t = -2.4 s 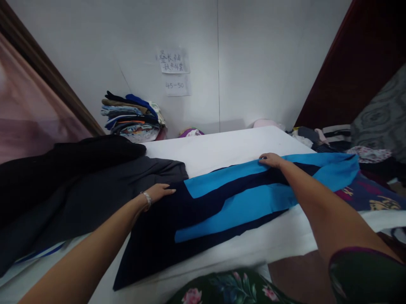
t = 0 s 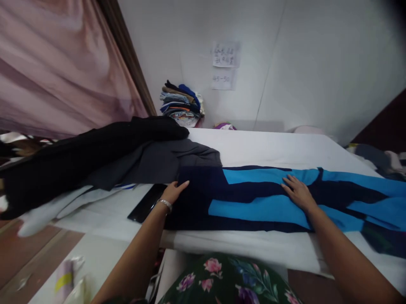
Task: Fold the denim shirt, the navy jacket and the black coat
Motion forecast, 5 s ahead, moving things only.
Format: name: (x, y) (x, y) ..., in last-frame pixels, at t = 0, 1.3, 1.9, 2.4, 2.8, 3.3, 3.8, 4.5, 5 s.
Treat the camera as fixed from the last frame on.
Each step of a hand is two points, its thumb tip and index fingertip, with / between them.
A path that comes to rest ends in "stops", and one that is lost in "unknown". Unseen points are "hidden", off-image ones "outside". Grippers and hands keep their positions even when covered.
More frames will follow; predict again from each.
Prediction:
navy and light blue hooded jacket: (270, 198) (239, 190) (240, 187) (241, 186) (247, 187) (237, 189) (228, 190) (229, 186) (230, 187)
right hand: (283, 185)/(281, 179) (263, 188)/(263, 179) (269, 188)/(269, 178) (404, 214)/outside outside (311, 177)/(308, 163) (267, 205)/(257, 195) (304, 210)/(304, 199) (295, 191)/(296, 175)

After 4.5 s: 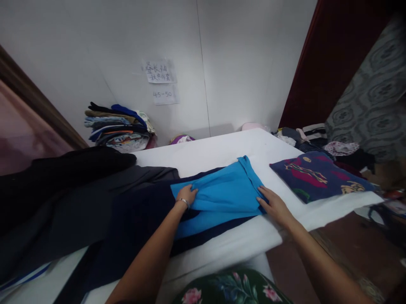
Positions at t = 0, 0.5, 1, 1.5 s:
navy and light blue hooded jacket: (193, 204) (193, 205) (193, 207) (190, 212)
right hand: (258, 198)/(257, 188) (246, 185)/(244, 170) (237, 185)/(236, 175) (231, 178)/(232, 168)

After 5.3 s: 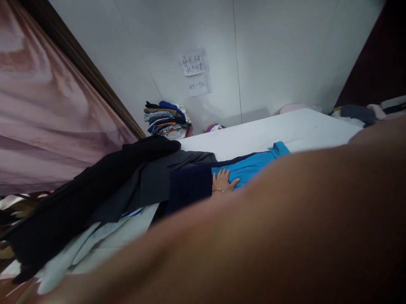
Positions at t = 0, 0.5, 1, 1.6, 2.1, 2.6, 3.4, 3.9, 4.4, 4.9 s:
navy and light blue hooded jacket: hidden (225, 185) (231, 187) (225, 187) (225, 186) (225, 184) (229, 186) (274, 184) (273, 188) (279, 189)

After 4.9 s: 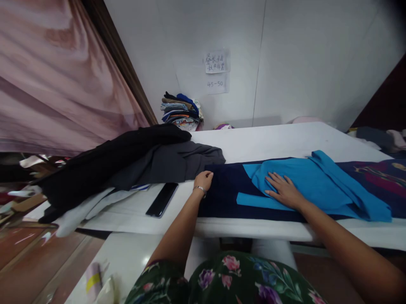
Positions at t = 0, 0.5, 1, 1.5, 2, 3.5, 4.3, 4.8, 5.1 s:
navy and light blue hooded jacket: (279, 190) (278, 190) (274, 188) (270, 186) (267, 183) (269, 184) (274, 188) (277, 189) (273, 189)
left hand: (212, 174)/(212, 174) (218, 174)/(215, 175) (216, 173)/(214, 175) (250, 171)/(250, 167) (255, 182)/(255, 175) (251, 182)/(257, 176) (207, 181)/(202, 177) unknown
right hand: (265, 191)/(263, 178) (265, 192)/(262, 178) (253, 181)/(256, 168) (248, 186)/(251, 171) (275, 164)/(279, 157) (266, 175)/(269, 166) (264, 182)/(264, 171) stops

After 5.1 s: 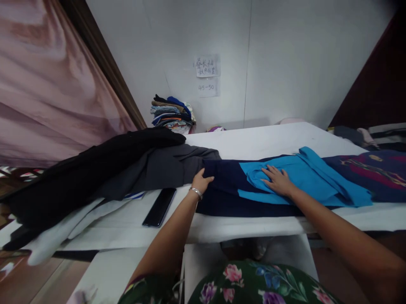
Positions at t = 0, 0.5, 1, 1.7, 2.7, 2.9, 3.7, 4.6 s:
navy and light blue hooded jacket: (273, 186) (241, 183) (235, 183) (231, 185) (228, 182) (226, 181) (227, 186) (235, 187)
left hand: (214, 177)/(211, 169) (183, 176)/(180, 170) (205, 184)/(204, 174) (229, 183)/(227, 172) (226, 184)/(224, 174) (226, 183)/(223, 174) (226, 184)/(224, 174) (183, 167)/(172, 167)
right hand: (261, 178)/(260, 169) (227, 186)/(226, 174) (229, 186)/(228, 174) (280, 158)/(284, 150) (300, 160)/(295, 154) (282, 186)/(282, 173) (257, 175)/(257, 165) (255, 176)/(255, 166)

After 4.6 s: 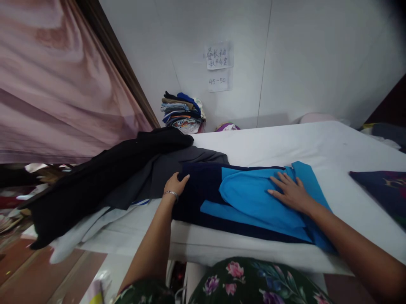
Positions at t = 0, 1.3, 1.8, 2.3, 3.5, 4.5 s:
navy and light blue hooded jacket: (244, 201) (292, 206) (300, 205) (292, 202) (276, 189) (275, 187)
right hand: (268, 191)/(269, 177) (340, 174)/(321, 172) (351, 189)/(335, 185) (341, 193)/(336, 186) (285, 162)/(290, 162) (287, 160)/(287, 161)

